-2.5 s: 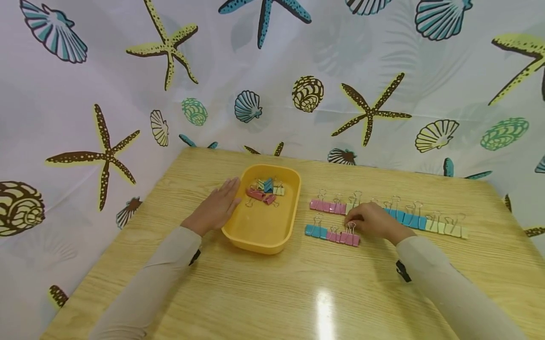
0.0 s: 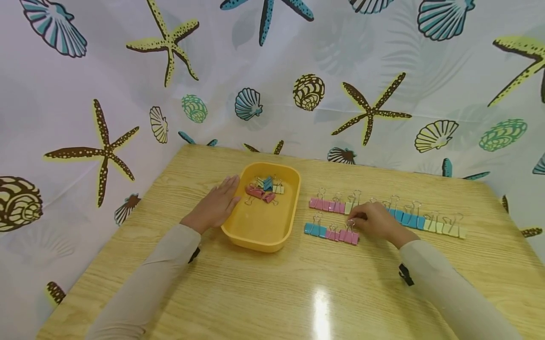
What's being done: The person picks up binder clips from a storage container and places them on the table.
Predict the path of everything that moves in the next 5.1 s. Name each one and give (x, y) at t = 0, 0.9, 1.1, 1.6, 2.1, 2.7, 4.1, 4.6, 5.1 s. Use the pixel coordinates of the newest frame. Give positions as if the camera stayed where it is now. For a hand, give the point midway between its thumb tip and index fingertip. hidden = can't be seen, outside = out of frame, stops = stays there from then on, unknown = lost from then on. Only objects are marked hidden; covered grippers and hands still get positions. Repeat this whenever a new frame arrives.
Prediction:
small pink binder clip: (268, 197) (268, 197) (268, 197) (268, 197) (268, 197) hidden (269, 199) (277, 192) (310, 185)
right hand: (346, 219) (313, 190) (294, 182) (269, 179) (268, 188) (268, 194) (271, 188) (281, 178) (312, 176)

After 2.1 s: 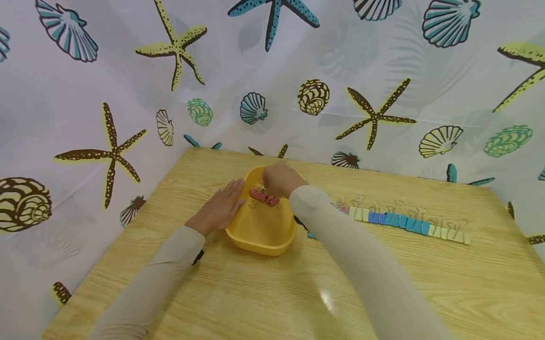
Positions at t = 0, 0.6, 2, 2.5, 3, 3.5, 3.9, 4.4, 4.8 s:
small pink binder clip: (272, 201) hidden (274, 202) (281, 195) (315, 189) (361, 205) (376, 240) (372, 247) (370, 246)
right hand: (272, 191) (272, 197) (276, 192) (286, 182) (316, 180) (362, 195) (373, 226) (364, 233) (364, 233)

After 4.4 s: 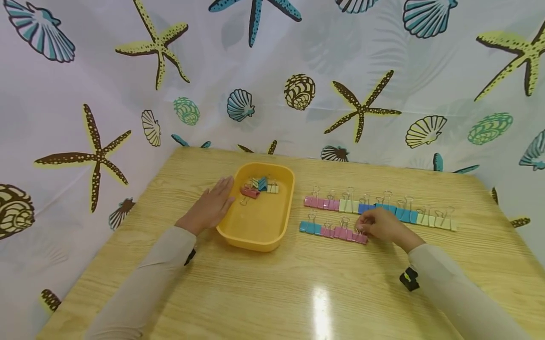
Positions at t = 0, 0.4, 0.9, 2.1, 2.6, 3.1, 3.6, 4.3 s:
right hand: (354, 226) (353, 226) (354, 223) (355, 231) (340, 201) (278, 184) (245, 176) (248, 186)

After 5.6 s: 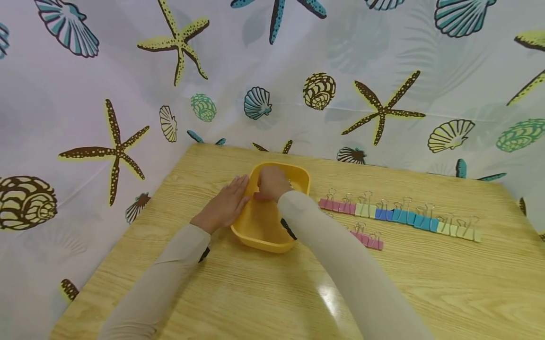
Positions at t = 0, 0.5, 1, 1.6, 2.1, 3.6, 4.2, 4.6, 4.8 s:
large pink binder clip: (261, 196) (263, 197) (276, 194) (326, 199) (379, 216) (395, 246) stops
right hand: (262, 189) (266, 182) (276, 177) (324, 182) (372, 199) (386, 228) stops

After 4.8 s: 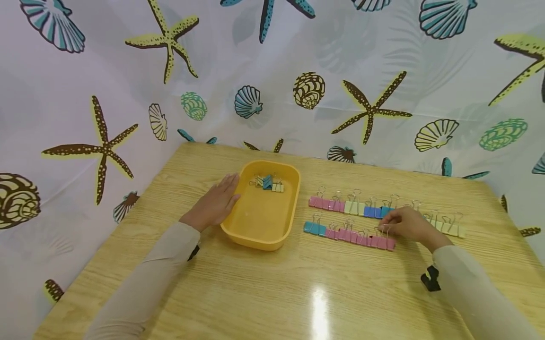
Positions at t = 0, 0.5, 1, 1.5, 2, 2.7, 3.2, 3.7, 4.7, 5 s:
blue binder clip: (267, 181) (267, 181) (267, 181) (267, 181) (267, 181) (266, 182) (260, 180) (261, 178) (283, 186) (317, 196)
right hand: (375, 225) (379, 198) (321, 167) (279, 156) (273, 163) (271, 171) (268, 172) (269, 168) (286, 171) (317, 180)

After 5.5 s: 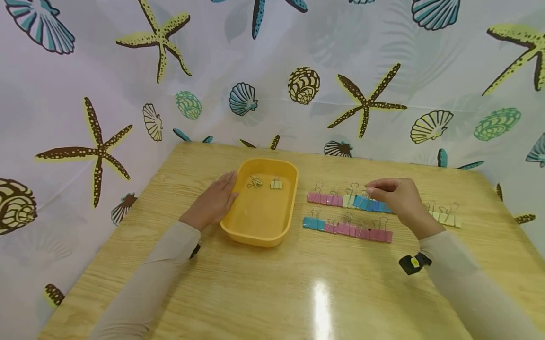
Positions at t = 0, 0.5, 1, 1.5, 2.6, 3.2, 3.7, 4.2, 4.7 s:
blue binder clip: (364, 203) (404, 222) (404, 237) stops
right hand: (364, 187) (398, 204) (396, 217) (395, 218) (401, 205) (324, 166) (277, 156) (268, 162) (273, 168)

